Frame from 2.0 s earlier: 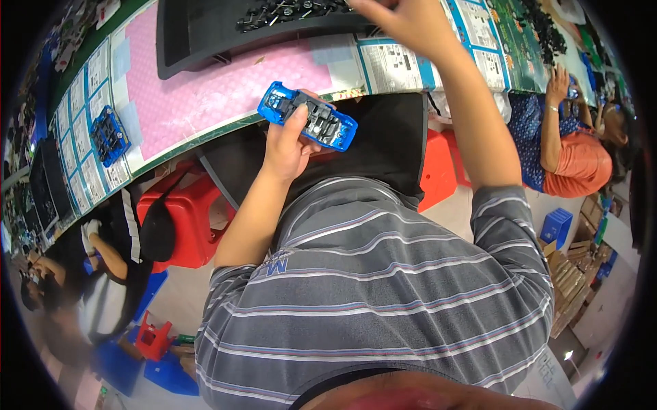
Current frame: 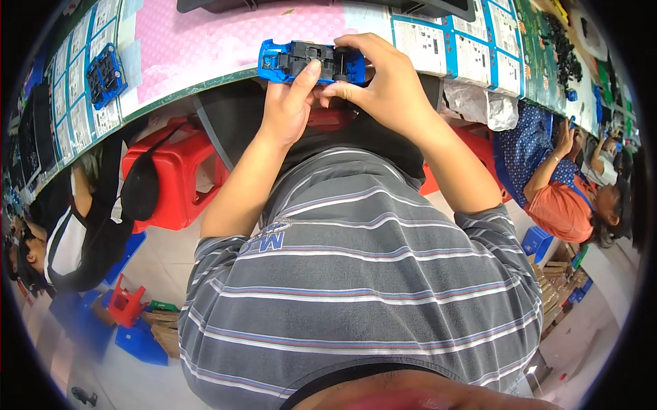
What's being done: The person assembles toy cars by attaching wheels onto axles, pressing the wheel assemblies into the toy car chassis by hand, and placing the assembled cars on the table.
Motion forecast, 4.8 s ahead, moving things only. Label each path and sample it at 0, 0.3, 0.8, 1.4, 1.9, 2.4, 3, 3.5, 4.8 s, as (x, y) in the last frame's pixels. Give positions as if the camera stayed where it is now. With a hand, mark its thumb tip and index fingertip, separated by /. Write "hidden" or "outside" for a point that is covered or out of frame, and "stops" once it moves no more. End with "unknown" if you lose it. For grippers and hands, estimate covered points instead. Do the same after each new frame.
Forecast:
blue toy car: (311, 64) (297, 71) (293, 72) (290, 71) (304, 68) (286, 77) (154, 71) (143, 64) (128, 58)
axle with black wheels: (341, 64) (332, 71) (324, 66) (327, 71) (323, 74) (320, 77) (168, 79) hidden hidden
axle with black wheels: hidden hidden hidden outside (326, 59) (267, 71) (145, 59) (142, 46) hidden
left hand: (310, 64)/(320, 51) (314, 67)/(321, 68) (309, 61)/(313, 61) (307, 64)/(315, 67) (315, 72)/(319, 68) (307, 83)/(308, 75) (144, 63)/(143, 66) (163, 72)/(149, 87) (380, 90)/(382, 62)
right hand: (333, 91)/(340, 42) outside outside outside (319, 92)/(330, 62) (327, 49)/(333, 29) (376, 28)/(379, 22) (380, 29)/(382, 23) (424, 86)/(437, 57)

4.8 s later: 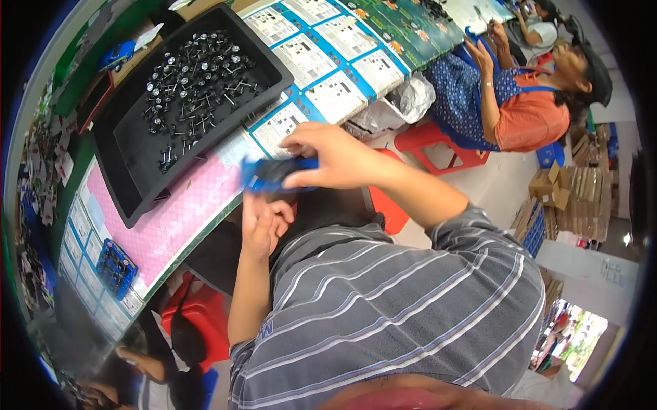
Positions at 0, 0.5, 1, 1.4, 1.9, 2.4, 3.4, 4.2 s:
blue toy car: (279, 174) (247, 218) (239, 219) (224, 205) (222, 212) (217, 213) (140, 234) (128, 247)
axle with black wheels: hidden hidden hidden (245, 191) (243, 199) (239, 202) (154, 240) hidden
axle with black wheels: hidden hidden hidden hidden hidden (204, 174) (126, 229) hidden
left hand: (270, 204)/(266, 173) (253, 220)/(248, 197) (244, 221)/(243, 201) (224, 205)/(242, 193) (221, 212)/(238, 196) (230, 209)/(234, 204) (132, 239)/(134, 236) (141, 249)/(128, 265)
right hand: (294, 176)/(291, 141) (241, 86)/(242, 72) (232, 76)/(243, 67) (254, 210)/(252, 187) (230, 95)/(230, 78) (198, 162)/(198, 153) (313, 111)/(310, 103) (306, 117)/(305, 112)

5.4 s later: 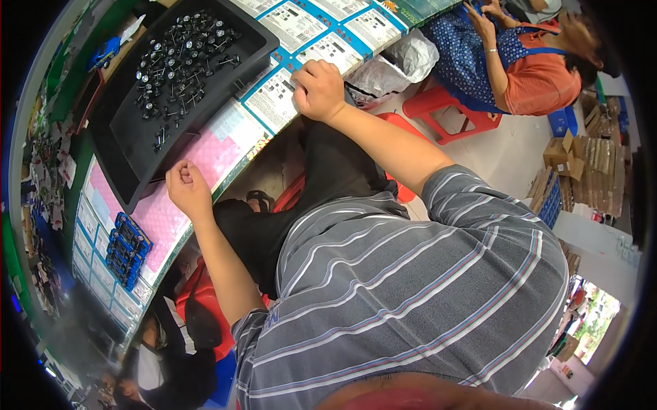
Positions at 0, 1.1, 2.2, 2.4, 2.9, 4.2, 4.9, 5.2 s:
blue toy car: hidden hidden (240, 127) (222, 167) (218, 185) (204, 167) (197, 178) (197, 178)
axle with black wheels: hidden hidden hidden hidden hidden (207, 169) (218, 199) (224, 205)
left hand: (191, 164)/(190, 163) (192, 164)/(192, 162) (240, 147)/(246, 132) (218, 164)/(221, 150) (213, 186)/(216, 173) (210, 172)/(201, 169) (214, 200)/(201, 192) (214, 200)/(206, 197)
right hand: (304, 86)/(298, 81) (308, 83)/(305, 73) (256, 130)/(245, 85) (212, 61)/(213, 48) (212, 55)/(213, 49) (218, 178)/(195, 158) (234, 208)/(202, 181) (240, 214)/(208, 188)

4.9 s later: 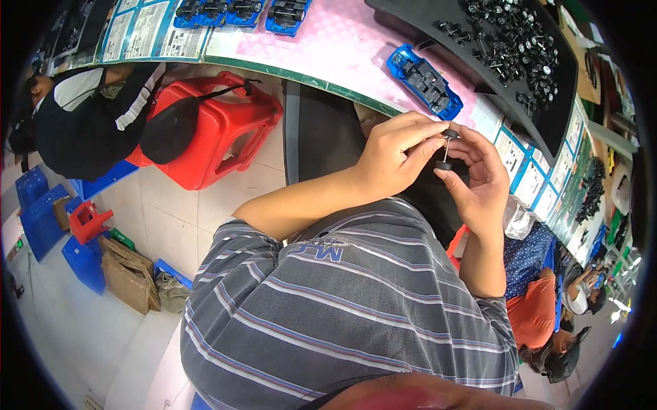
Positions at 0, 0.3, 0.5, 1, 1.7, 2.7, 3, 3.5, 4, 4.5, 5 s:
blue toy car: (424, 82) (424, 82) (424, 82) (424, 82) (424, 82) (424, 82) (424, 82) (419, 90) (416, 120) (418, 129) (434, 153)
axle with black wheels: (447, 150) (443, 161) (438, 164) (444, 181) (439, 185) (435, 175) (456, 119) (440, 111) (438, 140) (439, 147) (444, 178)
left hand: (440, 142)/(445, 123) (443, 145)/(445, 134) (439, 148)/(442, 138) (445, 166)/(451, 157) (437, 170)/(442, 159) (429, 162)/(430, 154) (424, 137)/(426, 128) (410, 124)/(409, 108) (426, 131)/(432, 121) (424, 138)/(432, 132) (441, 169)/(447, 147)
right hand: (440, 171)/(462, 126) (437, 181)/(458, 136) (433, 186)/(454, 144) (438, 199)/(461, 166) (432, 203)/(457, 171) (426, 200)/(445, 158) (431, 160)/(457, 132) (426, 121)/(453, 98) (548, 108)/(553, 108) (524, 96)/(531, 90) (475, 161)/(484, 156)

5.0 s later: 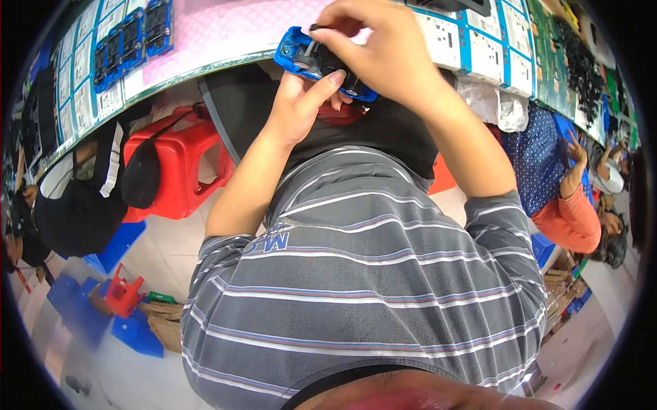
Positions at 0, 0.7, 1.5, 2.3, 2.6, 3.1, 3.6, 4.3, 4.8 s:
blue toy car: (324, 65) (309, 68) (294, 36) (312, 37) stops
axle with black wheels: (354, 82) (340, 76) (368, 51) (335, 79) (339, 92) (345, 98) (345, 98) (339, 80) (325, 75)
axle with black wheels: (311, 45) (282, 57) (266, 31) hidden hidden hidden hidden hidden hidden
left hand: (340, 74)/(340, 54) (318, 79)/(311, 42) (309, 45)/(310, 36) (332, 66)/(333, 50) (331, 75)/(334, 59) (340, 81)/(341, 65) (343, 83)/(346, 66) (332, 71)/(330, 64) (322, 65)/(319, 61)
right hand: (326, 33)/(331, 21) (338, 101)/(348, 51) (370, 80)/(365, 24) (360, 91)/(356, 47) (353, 78)/(355, 65) (350, 71)/(352, 60) (351, 83)/(355, 74) (328, 117)/(333, 58) (322, 97)/(329, 61)

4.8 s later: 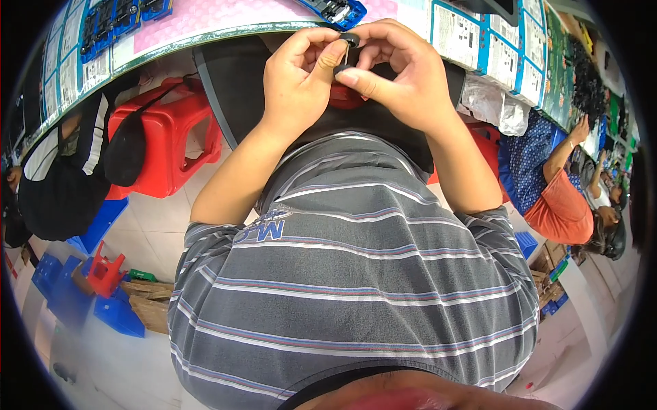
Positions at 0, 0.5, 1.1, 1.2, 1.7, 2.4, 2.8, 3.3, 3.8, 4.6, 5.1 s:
blue toy car: (331, 7) (330, 6) (297, 27) (300, 27) (298, 25) (68, 85) (64, 66) (81, 45) (77, 29) stops
axle with black wheels: (347, 55) (351, 14) (329, 36) (333, 36) (332, 35) hidden hidden hidden hidden hidden hidden
left hand: (344, 44)/(340, 40) (308, 31)/(314, 28) (314, 35)/(311, 24) (317, 38)/(313, 26) (315, 36)/(311, 24) (70, 90)/(75, 77) (62, 67)/(67, 64) (79, 46)/(81, 46) (203, 73)/(200, 74) (295, 27)/(293, 29) (310, 23)/(306, 24)
right hand: (342, 79)/(353, 41) (336, 19)/outside (322, 61)/(338, 18) (322, 63)/(341, 18) (322, 61)/(341, 17) outside outside outside outside outside outside

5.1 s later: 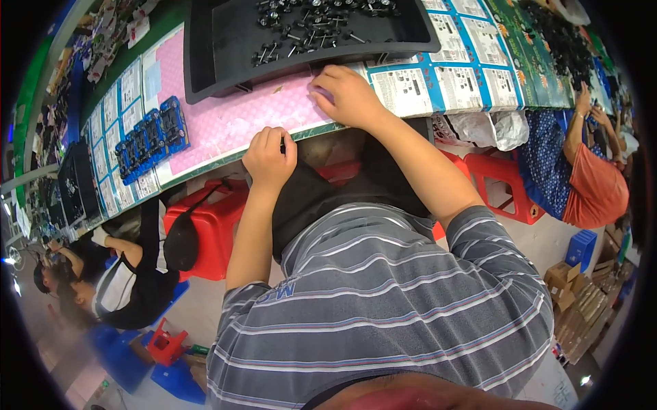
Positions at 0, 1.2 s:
left hand: (289, 133)/(285, 136) (330, 116)/(351, 89)

